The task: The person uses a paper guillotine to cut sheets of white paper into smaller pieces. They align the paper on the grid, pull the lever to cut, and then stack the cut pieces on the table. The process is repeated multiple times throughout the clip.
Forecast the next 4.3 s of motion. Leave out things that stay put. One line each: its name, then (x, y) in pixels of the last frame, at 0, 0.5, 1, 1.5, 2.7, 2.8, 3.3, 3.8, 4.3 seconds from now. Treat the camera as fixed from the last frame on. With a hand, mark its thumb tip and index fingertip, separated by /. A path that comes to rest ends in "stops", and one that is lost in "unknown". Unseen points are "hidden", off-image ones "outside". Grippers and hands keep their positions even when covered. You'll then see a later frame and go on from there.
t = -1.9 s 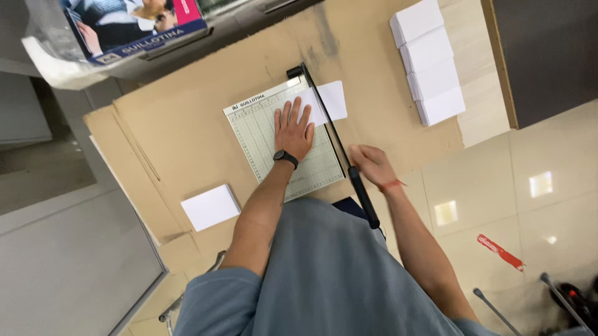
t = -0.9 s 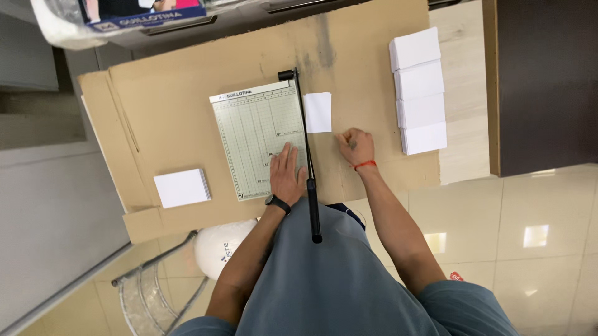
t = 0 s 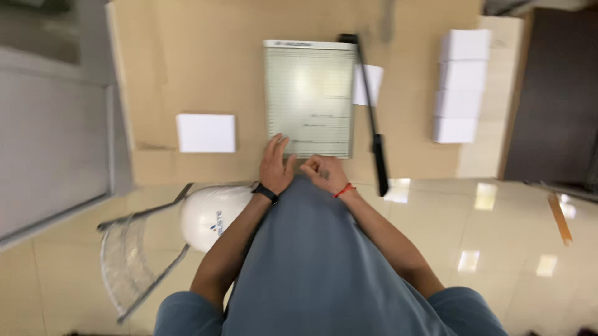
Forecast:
left hand: (294, 152)/(288, 137) (222, 175)/(214, 164) (203, 180)/(195, 171) (202, 178)/(195, 169) (191, 175)/(175, 164) (190, 175)/(175, 164) (190, 174)/(174, 163) (185, 173)/(169, 162) (152, 147)/(163, 144)
right hand: (304, 167)/(307, 169) (210, 153)/(213, 147) (211, 153)/(199, 132) (207, 153)/(195, 131) (205, 154)/(190, 125) (206, 154)/(189, 125) (205, 155)/(189, 125) (206, 153)/(189, 124) (203, 157)/(190, 127)

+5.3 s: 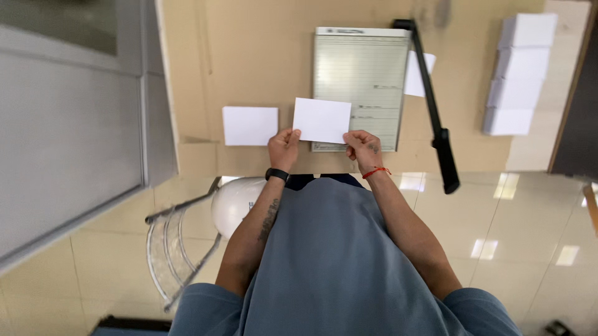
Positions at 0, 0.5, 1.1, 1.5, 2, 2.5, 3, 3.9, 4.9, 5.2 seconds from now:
black guillotine lever: (432, 105) (432, 105) (432, 105) (432, 105) (432, 105) (432, 105) (438, 96) (454, 90) (429, 104) (429, 104)
white paper sheets: (321, 120) (410, 97) (421, 60) (421, 59) (419, 60) (417, 59) (416, 58) (415, 60) (430, 64) (436, 73)
left hand: (298, 130)/(300, 129) (362, 115)/(361, 107) (404, 78)/(412, 57) (405, 77)/(410, 56) (406, 75)/(411, 56) (405, 76)/(409, 58) (404, 76)/(408, 58) (407, 78)/(408, 59) (433, 78)/(446, 57) (437, 93)/(450, 56)
right hand: (343, 135)/(343, 134) (434, 107)/(433, 109) (444, 71)/(440, 74) (444, 69)/(440, 71) (440, 70)/(437, 74) (445, 70)/(440, 76) (438, 160)/(436, 164) (493, 139)/(443, 168) (451, 87)/(452, 90) (452, 134)/(451, 157)

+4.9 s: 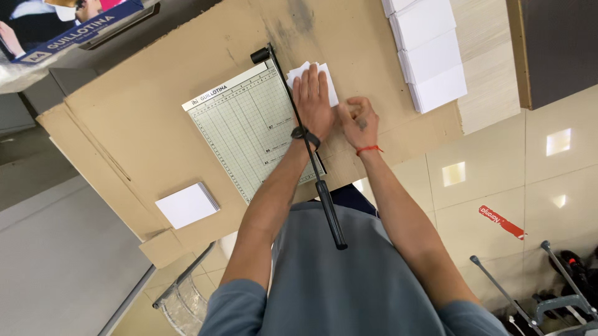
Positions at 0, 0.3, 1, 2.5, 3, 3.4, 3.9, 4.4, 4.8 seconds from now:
bunch of small white paper pieces: (313, 86) (323, 92) (384, 175) (269, 169) (263, 165) (295, 161) (410, 127) (432, 91) (432, 90)
white paper sheets: (313, 86) (323, 92) hidden hidden hidden hidden hidden hidden hidden
left hand: (325, 96)/(324, 72) (337, 108)/(326, 72) (366, 186)/(371, 158) (246, 182)/(253, 173) (246, 179)/(252, 171) (278, 176)/(282, 176) (400, 140)/(395, 141) (422, 106)/(417, 105) (422, 103)/(416, 101)
right hand: (342, 102)/(348, 101) (360, 154)/(368, 177) (388, 183)/(390, 184) (265, 176)/(259, 175) (265, 173)/(257, 171) (303, 167)/(305, 162) (434, 127)/(437, 124) (459, 90)/(463, 88) (460, 86)/(464, 84)

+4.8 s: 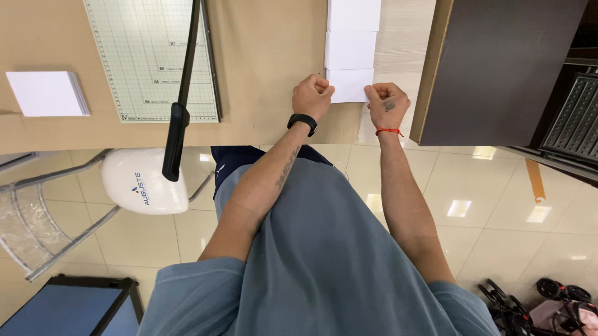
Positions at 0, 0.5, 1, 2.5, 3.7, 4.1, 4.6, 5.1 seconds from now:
left hand: (331, 89)/(328, 86) (327, 89)/(323, 88) (300, 136)/(301, 133) (70, 143)/(75, 139) (34, 125)/(19, 116) stops
right hand: (366, 86)/(371, 87) (378, 88)/(378, 94) (317, 147)/(319, 153) (65, 112)/(38, 88) (63, 112)/(23, 86) (56, 110)/(21, 85) (55, 112)/(19, 87) (63, 113)/(22, 86)

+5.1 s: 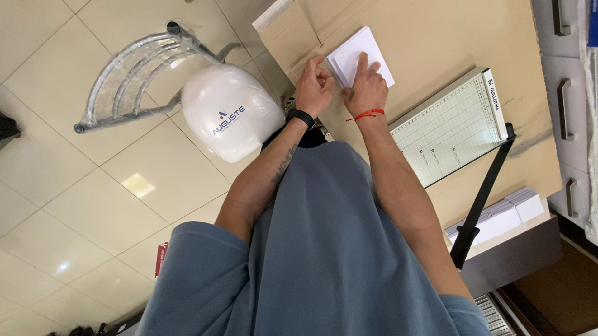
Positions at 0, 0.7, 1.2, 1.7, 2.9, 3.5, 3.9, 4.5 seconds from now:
white paper sheets: hidden (361, 59) (362, 62) (362, 62) (359, 67) (355, 66) (360, 65) (373, 80)
left hand: (330, 78)/(324, 57) (331, 75)/(327, 55) (331, 75)/(329, 58) (339, 70)/(335, 56) (344, 68)/(338, 58) (339, 66)/(328, 50) (345, 52)/(337, 68) (347, 66)/(347, 64)
right hand: (347, 91)/(363, 57) (348, 91)/(363, 58) (344, 83)/(364, 59) (345, 89)/(365, 60) (346, 88)/(367, 62) (348, 86)/(365, 63) (332, 98)/(363, 65) (377, 109)/(379, 112)

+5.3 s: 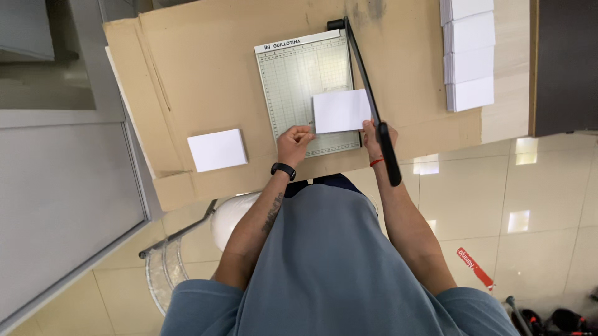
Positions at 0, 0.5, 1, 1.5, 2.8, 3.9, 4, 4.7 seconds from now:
black guillotine lever: (371, 101) (371, 101) (371, 101) (371, 101) (362, 97) (354, 97) (353, 99) (362, 108)
white paper sheets: (342, 111) (357, 59) (356, 55) (355, 56) (352, 56) (335, 62) (335, 62) (352, 94)
left hand: (312, 133)/(311, 128) (336, 72)/(333, 58) (346, 76)/(345, 55) (347, 75)/(345, 55) (344, 78)/(344, 58) (346, 78)/(343, 60) (346, 79)/(344, 61) (360, 112)/(358, 93)
right hand: (365, 119)/(365, 123) (378, 67)/(377, 70) (378, 62)/(377, 65) (378, 63)/(378, 66) (367, 162)/(370, 166) (357, 169)/(358, 175) (359, 167)/(361, 174) (369, 106)/(368, 106)

